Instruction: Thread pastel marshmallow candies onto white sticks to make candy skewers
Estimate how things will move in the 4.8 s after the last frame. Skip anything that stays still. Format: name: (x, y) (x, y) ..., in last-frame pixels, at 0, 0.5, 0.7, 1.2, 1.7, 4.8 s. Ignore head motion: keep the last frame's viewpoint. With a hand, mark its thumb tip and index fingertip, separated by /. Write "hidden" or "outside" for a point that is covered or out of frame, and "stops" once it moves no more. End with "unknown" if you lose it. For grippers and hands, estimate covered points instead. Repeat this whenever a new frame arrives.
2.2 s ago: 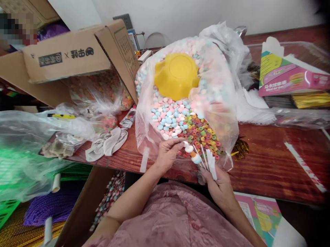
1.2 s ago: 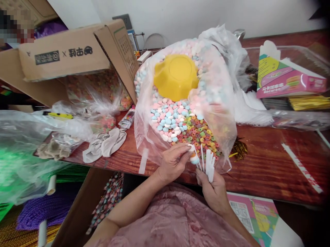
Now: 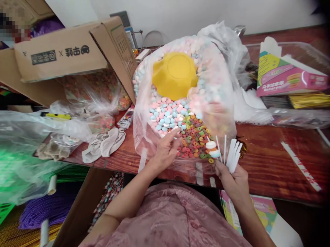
bundle of white sticks: (234, 156) (236, 163) (231, 163) (213, 161) (206, 162) (226, 177)
white candy skewer stick: (216, 155) (218, 161) (215, 161) (200, 159) (194, 160) (206, 166)
white marshmallow: (211, 145) (212, 149) (209, 150) (192, 149) (187, 149) (202, 158)
left hand: (184, 142)/(188, 135) (197, 147)/(196, 147) (196, 148)/(195, 150) (187, 139)/(186, 138) (185, 143)/(184, 143) (166, 136)/(165, 140)
right hand: (215, 162)/(215, 168) (218, 167)/(218, 174) (217, 168)/(215, 171) (202, 167)/(200, 170) (197, 167)/(197, 173) (205, 169)/(203, 168)

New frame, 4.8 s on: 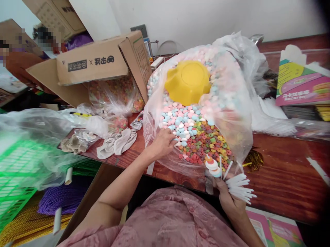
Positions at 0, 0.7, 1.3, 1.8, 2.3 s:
bundle of white sticks: (239, 188) (239, 188) (235, 185) (223, 184) (206, 179)
white candy skewer stick: (217, 174) (217, 174) (215, 173) (205, 174) (199, 174)
white marshmallow: (212, 165) (212, 165) (210, 164) (198, 165) (193, 165)
blue marshmallow: hidden (168, 162) (173, 152) (180, 147) (183, 153)
left hand: (176, 140)/(174, 143) (170, 161)/(172, 160) (169, 154)/(175, 148) (183, 152)/(180, 143) (188, 158)/(186, 152)
right hand: (216, 177)/(213, 175) (215, 176)/(215, 180) (214, 178)/(212, 173) (208, 181)/(204, 177) (207, 182)/(200, 180)

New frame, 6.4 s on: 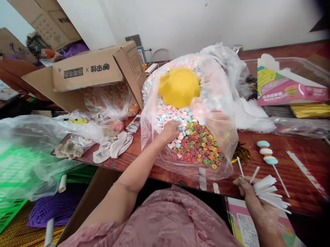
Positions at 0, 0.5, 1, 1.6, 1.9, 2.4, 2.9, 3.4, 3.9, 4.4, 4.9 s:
bundle of white sticks: hidden (209, 170) (205, 168) (220, 172) (246, 191) (250, 190) (261, 192) (275, 195) (247, 193) (217, 181) (257, 186)
white candy skewer stick: hidden (191, 160) (194, 161) (202, 162) (220, 171) (224, 172) (231, 174) (239, 176) (220, 175) (205, 173) (227, 171)
blue marshmallow: hidden (178, 141) (183, 147) (200, 158) (218, 168) (222, 168) (230, 170) (240, 172) (219, 172) (203, 171) (226, 168)
left hand: (180, 131)/(181, 130) (182, 146)/(179, 136) (185, 151)/(186, 146) (197, 166)/(200, 157) (191, 153)/(193, 154) (183, 137)/(185, 139) (199, 161)/(197, 162) (198, 155)/(198, 156) (202, 159)/(196, 158) (198, 161)/(193, 158) (198, 150)/(198, 151)

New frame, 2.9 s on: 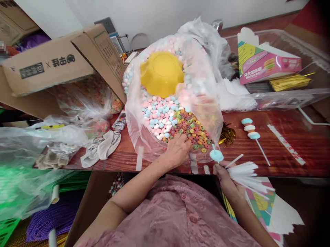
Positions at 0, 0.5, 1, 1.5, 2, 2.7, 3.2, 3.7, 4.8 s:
bundle of white sticks: (246, 166) (257, 167) (234, 169) (207, 163) (242, 161) (241, 159) (233, 161) (209, 157) (217, 157)
white candy skewer stick: (219, 154) (226, 155) (209, 157) (195, 158) (215, 152) (215, 151) (210, 153) (197, 154) (201, 151)
blue marshmallow: (218, 151) (226, 151) (208, 154) (194, 156) (214, 149) (214, 149) (209, 150) (195, 152) (201, 151)
left hand: (189, 147)/(188, 148) (188, 142)/(188, 143) (190, 145)/(185, 145) (185, 148)/(181, 145) (187, 137)/(187, 138) (183, 135)/(187, 135) (187, 137)/(189, 139) (186, 143)/(181, 140) (169, 125)/(169, 124)

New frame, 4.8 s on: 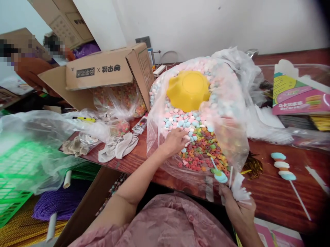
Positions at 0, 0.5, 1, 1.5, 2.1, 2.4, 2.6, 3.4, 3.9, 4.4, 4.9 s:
bundle of white sticks: (240, 190) (240, 197) (236, 197) (228, 193) (228, 194) (215, 184) (214, 182) (215, 181) (221, 188) (261, 206) (256, 207)
white candy skewer stick: (221, 178) (220, 182) (218, 181) (215, 180) (214, 181) (203, 175) (204, 176) (203, 178) (204, 180) (235, 185) (230, 186)
blue marshmallow: (221, 178) (220, 181) (218, 180) (215, 180) (214, 181) (205, 176) (205, 177) (203, 177) (204, 179) (235, 185) (230, 186)
white marshmallow: hidden hidden hidden hidden (179, 146) (187, 152) (189, 154) (192, 161) (204, 167) (232, 172) (225, 173)
left hand: (189, 140)/(188, 139) (182, 147)/(180, 150) (177, 156)/(181, 156) (181, 155)/(183, 152) (180, 149)/(181, 143) (191, 156)/(190, 146) (193, 159)/(191, 150) (193, 165)/(196, 160) (203, 171)/(210, 168) (204, 146)/(206, 147) (195, 152)/(203, 149)
right hand: (221, 186)/(219, 183) (221, 187)/(219, 189) (220, 188)/(217, 186) (219, 191)/(214, 183) (219, 193)/(215, 182) (211, 188)/(204, 181) (209, 187)/(201, 183) (205, 187)/(201, 190) (203, 186)/(201, 194) (230, 190)/(229, 188) (230, 191)/(227, 185)

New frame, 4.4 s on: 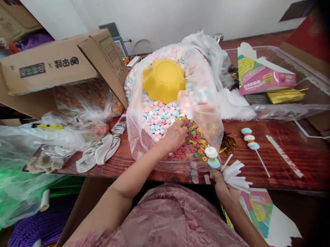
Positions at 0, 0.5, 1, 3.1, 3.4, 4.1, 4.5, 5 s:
bundle of white sticks: (235, 176) (231, 178) (208, 165) (211, 173) (215, 174) (232, 177) (226, 181) (227, 178)
white candy skewer stick: (214, 163) (210, 166) (199, 162) (196, 166) (198, 168) (213, 164) (210, 165) (209, 165)
blue marshmallow: (214, 163) (210, 166) (199, 161) (196, 166) (198, 168) (213, 164) (210, 165) (209, 165)
white marshmallow: (211, 152) (205, 155) (193, 151) (186, 157) (193, 160) (210, 157) (205, 158) (204, 158)
left hand: (185, 134)/(187, 135) (177, 141)/(184, 137) (180, 143)/(178, 139) (182, 156)/(177, 139) (191, 163)/(187, 144) (169, 135)/(169, 136) (170, 135)/(168, 137) (176, 137)/(175, 131)
right hand: (211, 169)/(210, 167) (210, 170)/(208, 166) (203, 172)/(198, 168) (200, 174)/(196, 169) (200, 174)/(196, 168) (212, 168)/(211, 169) (210, 170)/(209, 167) (210, 168)/(206, 167)

